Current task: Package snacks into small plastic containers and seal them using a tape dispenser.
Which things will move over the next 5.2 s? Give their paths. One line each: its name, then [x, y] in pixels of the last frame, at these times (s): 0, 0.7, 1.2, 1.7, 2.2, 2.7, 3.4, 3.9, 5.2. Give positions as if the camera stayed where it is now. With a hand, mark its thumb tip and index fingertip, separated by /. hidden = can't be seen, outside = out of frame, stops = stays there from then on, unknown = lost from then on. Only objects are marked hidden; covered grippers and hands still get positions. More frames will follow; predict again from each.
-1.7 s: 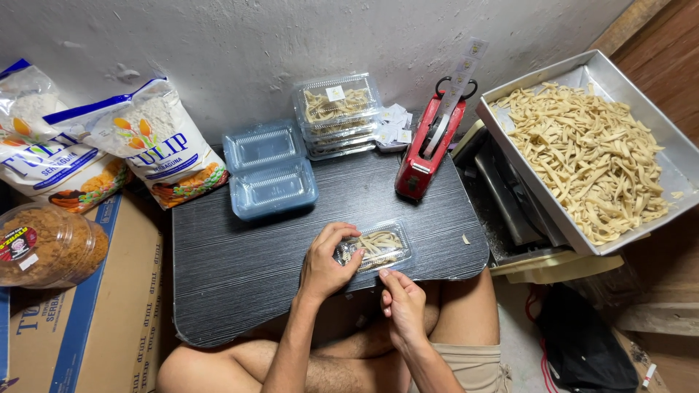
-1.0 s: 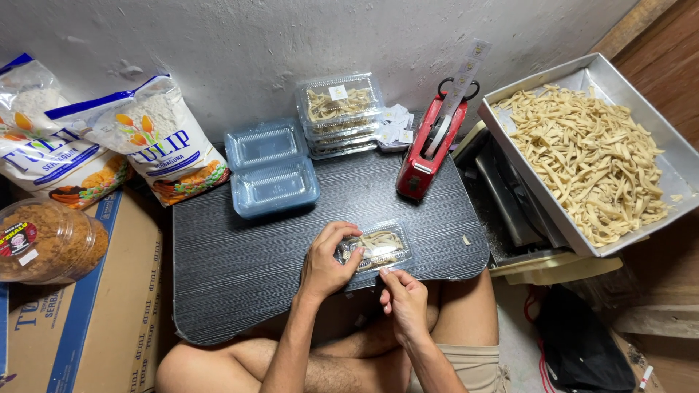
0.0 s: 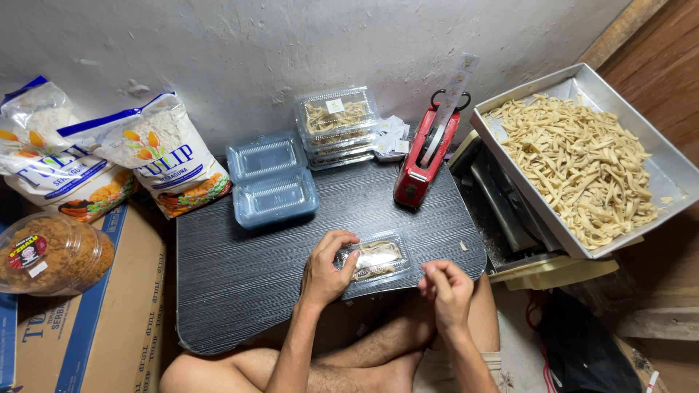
right hand: [430, 266]/[423, 269] [415, 180]/[419, 174] [413, 173]/[417, 178] [419, 179]/[423, 181] [422, 177]/[425, 175] [433, 171]/[431, 172] [430, 173]/[431, 172] [425, 183]/[430, 178] [429, 191]/[448, 189]

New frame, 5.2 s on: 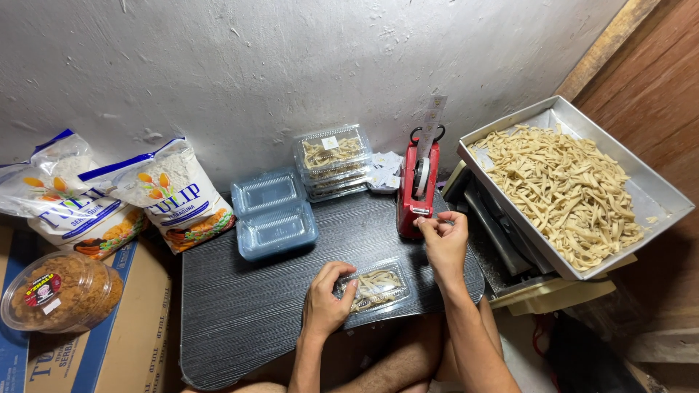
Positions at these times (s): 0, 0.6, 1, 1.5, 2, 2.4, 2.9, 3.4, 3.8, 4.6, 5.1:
left hand: [355, 281]/[355, 273] [354, 282]/[355, 274] [355, 281]/[356, 274] [354, 283]/[355, 275] [355, 285]/[356, 275] [355, 280]/[355, 270] [379, 206]/[372, 203] [385, 197]/[369, 188] [387, 191]/[373, 197] [366, 289]/[374, 294] [359, 298]/[365, 304]
right hand: [422, 219]/[440, 215] [422, 218]/[440, 220] [422, 216]/[442, 221] [418, 217]/[441, 223] [421, 235]/[432, 235] [408, 268]/[424, 247] [409, 266]/[425, 249] [408, 272]/[419, 255] [412, 273]/[420, 257] [404, 280]/[417, 267] [371, 304]/[383, 290]

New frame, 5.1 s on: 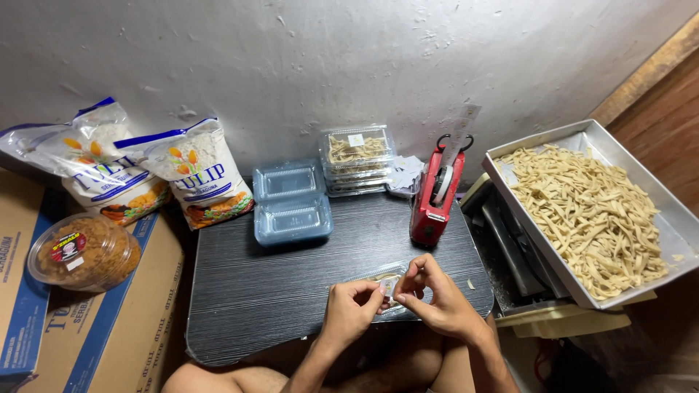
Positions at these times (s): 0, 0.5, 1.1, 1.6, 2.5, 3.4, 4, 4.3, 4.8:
left hand: [385, 288]/[390, 295] [384, 295]/[387, 302] [385, 296]/[381, 304] [385, 297]/[380, 304] [376, 293]/[375, 294] [378, 319]/[373, 287] [377, 319]/[373, 293] stops
right hand: [398, 295]/[412, 282] [395, 300]/[407, 283] [392, 300]/[404, 283] [387, 300]/[401, 280] [379, 276]/[382, 283] [379, 281]/[384, 281] [383, 274]/[387, 277] [394, 279]/[397, 273] [391, 281]/[397, 272]

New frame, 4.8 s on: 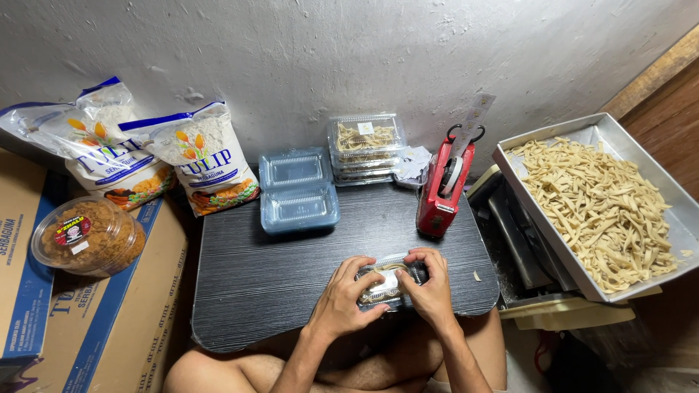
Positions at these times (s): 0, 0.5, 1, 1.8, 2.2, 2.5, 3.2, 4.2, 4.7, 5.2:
right hand: [399, 271]/[405, 262] [411, 262]/[416, 254] [452, 203]/[453, 208] [449, 206]/[448, 207] [444, 212]/[446, 211] [442, 217]/[446, 213] [453, 210]/[474, 201] [448, 215]/[470, 208] [448, 209]/[469, 207] [447, 217]/[470, 215]

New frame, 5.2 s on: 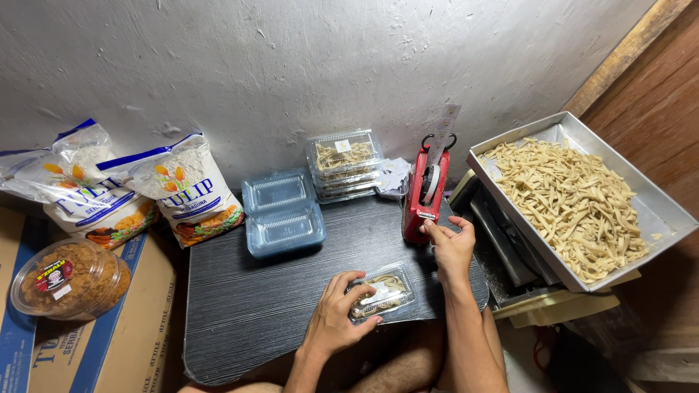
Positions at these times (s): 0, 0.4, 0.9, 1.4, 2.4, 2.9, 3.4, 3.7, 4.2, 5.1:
strip of clear tape: hidden [424, 223] [422, 229] [408, 247] [377, 309] [374, 309] [379, 296] [386, 290] [388, 290] [380, 290]
left hand: [379, 319]/[373, 293] [379, 320]/[373, 293] [380, 319]/[372, 291] [382, 320]/[374, 288] [368, 312]/[365, 302] [367, 311]/[364, 314] [362, 297]/[361, 303] [370, 289]/[371, 299] stops
right hand: [427, 222]/[449, 218] [426, 220]/[450, 218] [426, 227]/[448, 224] [412, 244]/[435, 242] [390, 309]/[393, 307] [386, 312]/[386, 308] [397, 294]/[402, 278] [403, 287]/[408, 264] [404, 288]/[411, 263] [390, 294]/[385, 288]

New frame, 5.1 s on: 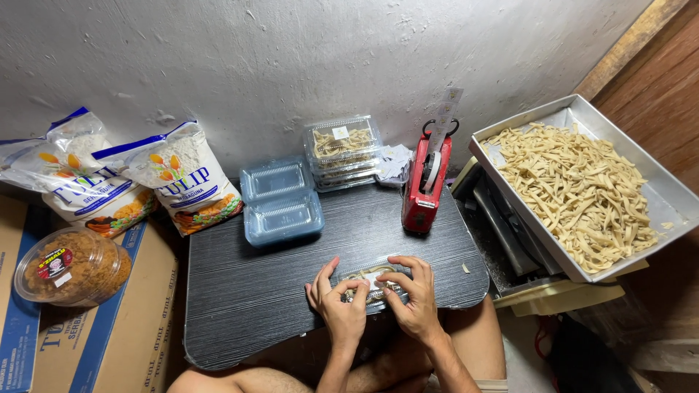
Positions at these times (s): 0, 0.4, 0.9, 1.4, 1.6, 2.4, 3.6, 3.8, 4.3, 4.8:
left hand: [367, 282]/[367, 290] [365, 283]/[365, 288] [364, 284]/[362, 294] [366, 287]/[361, 294] [365, 287]/[360, 293] [358, 283]/[361, 287] [360, 285]/[360, 289] [359, 285]/[358, 288] [361, 291]/[359, 288] [359, 297]/[356, 284]

